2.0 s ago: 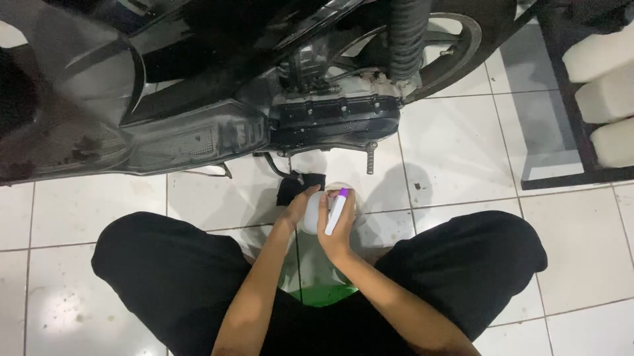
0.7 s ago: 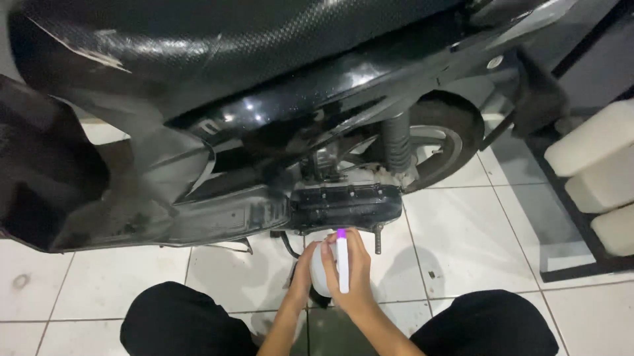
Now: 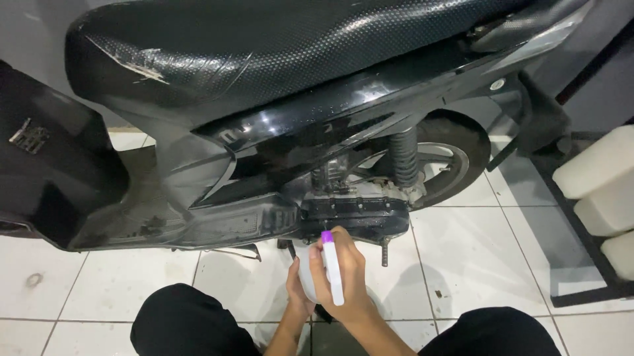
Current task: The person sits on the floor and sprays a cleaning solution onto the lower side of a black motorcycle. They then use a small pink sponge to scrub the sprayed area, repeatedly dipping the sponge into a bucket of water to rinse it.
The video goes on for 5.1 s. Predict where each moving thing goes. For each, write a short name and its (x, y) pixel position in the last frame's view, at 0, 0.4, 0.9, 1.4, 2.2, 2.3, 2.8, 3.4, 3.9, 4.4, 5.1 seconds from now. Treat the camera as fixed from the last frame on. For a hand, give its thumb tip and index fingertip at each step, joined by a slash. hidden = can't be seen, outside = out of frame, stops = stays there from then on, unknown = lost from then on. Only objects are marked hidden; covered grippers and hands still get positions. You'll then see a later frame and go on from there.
white spray bottle with purple nozzle: (319, 270) (305, 272) (324, 271) (349, 266) (367, 263) (362, 262) (335, 264) (324, 269) (325, 274) (321, 275) (308, 271)
left hand: (298, 258)/(320, 251) (295, 256)/(317, 244) (302, 258)/(324, 247) (315, 260)/(336, 245) (332, 262)/(346, 246) (331, 263)/(343, 246) (309, 255)/(326, 234) (301, 257)/(320, 246) (302, 262)/(326, 247) (304, 259)/(323, 253) (302, 257)/(312, 257)
right hand: (313, 247)/(316, 254) (294, 251)/(296, 256) (326, 244)/(327, 247) (361, 233)/(360, 246) (376, 228)/(380, 236) (370, 228)/(374, 234) (331, 229)/(334, 233) (317, 232)/(321, 242) (317, 235)/(323, 251) (311, 238)/(317, 249) (287, 257)/(308, 253)

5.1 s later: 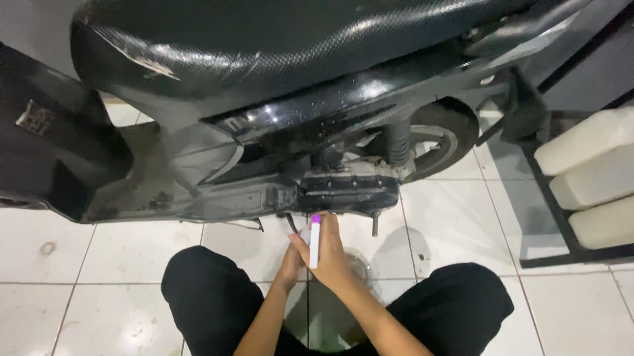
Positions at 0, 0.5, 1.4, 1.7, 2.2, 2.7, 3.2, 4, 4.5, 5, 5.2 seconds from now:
white spray bottle with purple nozzle: (310, 244) (303, 266) (306, 281) (309, 285) (310, 280) stops
small pink sponge: (351, 276) (351, 276) (351, 276) (351, 276) hidden hidden hidden (345, 241) (342, 204) (332, 200) (336, 200)
left hand: (302, 228)/(311, 228) (308, 233)/(310, 242) (309, 267)/(304, 275) (299, 272)/(295, 277) (329, 253)/(328, 247) (341, 254)/(339, 252) (338, 248)/(335, 246) (328, 228)/(329, 227) (316, 227)/(322, 224) (299, 204)/(305, 199) (300, 201)/(301, 194)
right hand: (293, 234)/(311, 230) (283, 278)/(298, 252) (297, 279)/(302, 265) (308, 287)/(313, 258) (348, 273)/(349, 262) (349, 259)/(356, 258) (344, 276)/(350, 265) (340, 241)/(347, 232) (334, 207)/(341, 198) (326, 201)/(330, 192) (330, 201)/(335, 192)

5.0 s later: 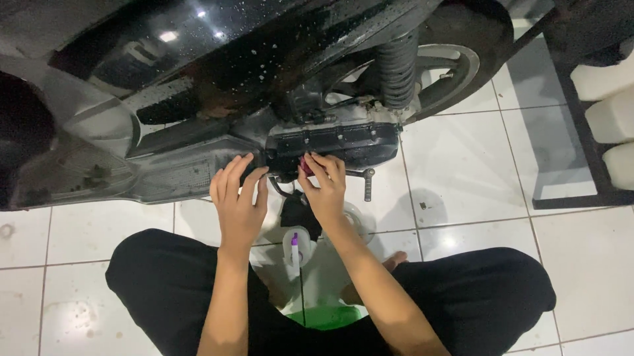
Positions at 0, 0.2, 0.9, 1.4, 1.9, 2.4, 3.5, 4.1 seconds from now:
small pink sponge: (307, 166) (313, 166) (314, 162) (300, 162) (283, 151) (278, 146) (283, 147) (283, 148)
left hand: (261, 178)/(266, 172) (263, 173)/(262, 164) (265, 172)/(254, 165) stops
right hand: (300, 166)/(305, 155) (306, 165)/(311, 154) (304, 167)/(311, 156) (290, 165)/(295, 154) (278, 154)/(283, 142) stops

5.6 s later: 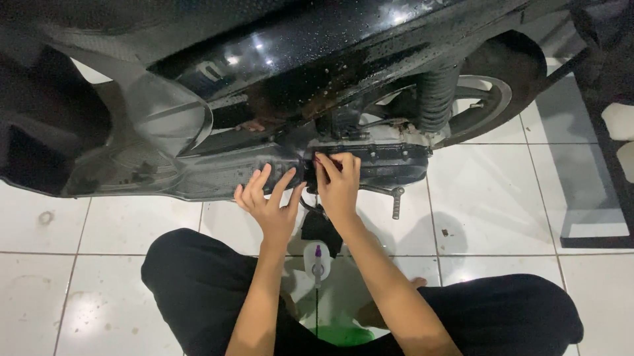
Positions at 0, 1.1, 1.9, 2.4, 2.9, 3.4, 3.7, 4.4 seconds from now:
small pink sponge: (318, 159) (314, 159) (318, 157) (323, 163) (325, 159) (327, 159) (329, 160) (333, 166)
right hand: (318, 162)/(317, 157) (314, 163)/(312, 159) (319, 161)/(318, 157) (322, 167)/(325, 162) (324, 165)/(325, 157) (326, 167)/(328, 157) stops

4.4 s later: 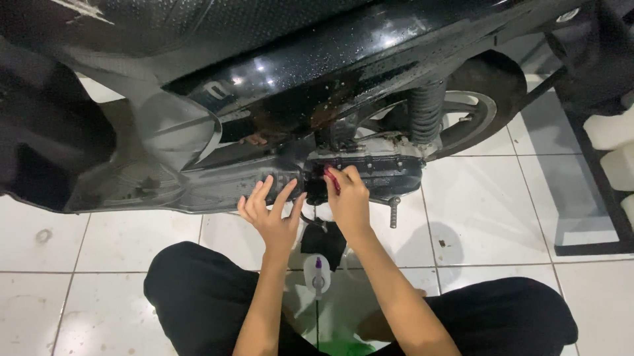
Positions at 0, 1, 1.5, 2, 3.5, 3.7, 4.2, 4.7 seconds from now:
small pink sponge: (331, 177) (336, 206) (360, 244) (360, 259) (355, 261) (356, 262) (354, 260) (356, 256)
right hand: (326, 177)/(330, 171) (336, 212)/(335, 204) (358, 247)/(359, 240) (359, 263)/(359, 254) (358, 267)/(361, 256) (359, 265)/(361, 257) (350, 259)/(360, 250) (351, 258)/(354, 255)

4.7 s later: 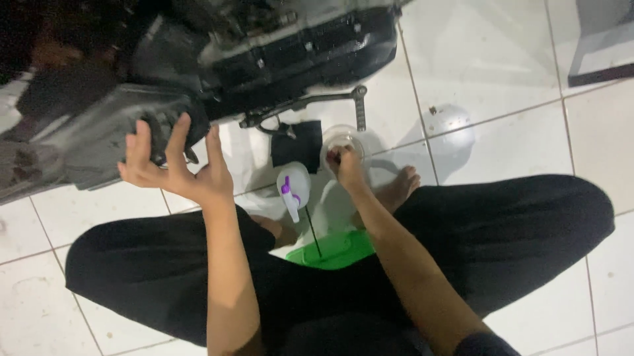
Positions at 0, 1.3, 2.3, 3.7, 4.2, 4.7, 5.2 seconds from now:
small pink sponge: (334, 156) (246, 81) (243, 83) (263, 89) (270, 83) (279, 80) (282, 71)
right hand: (328, 160)/(331, 157) (238, 79)/(230, 64) (242, 86)/(238, 69) (254, 89)/(250, 74) (261, 83)/(260, 67) (265, 81)/(269, 66) (273, 72)/(276, 59)

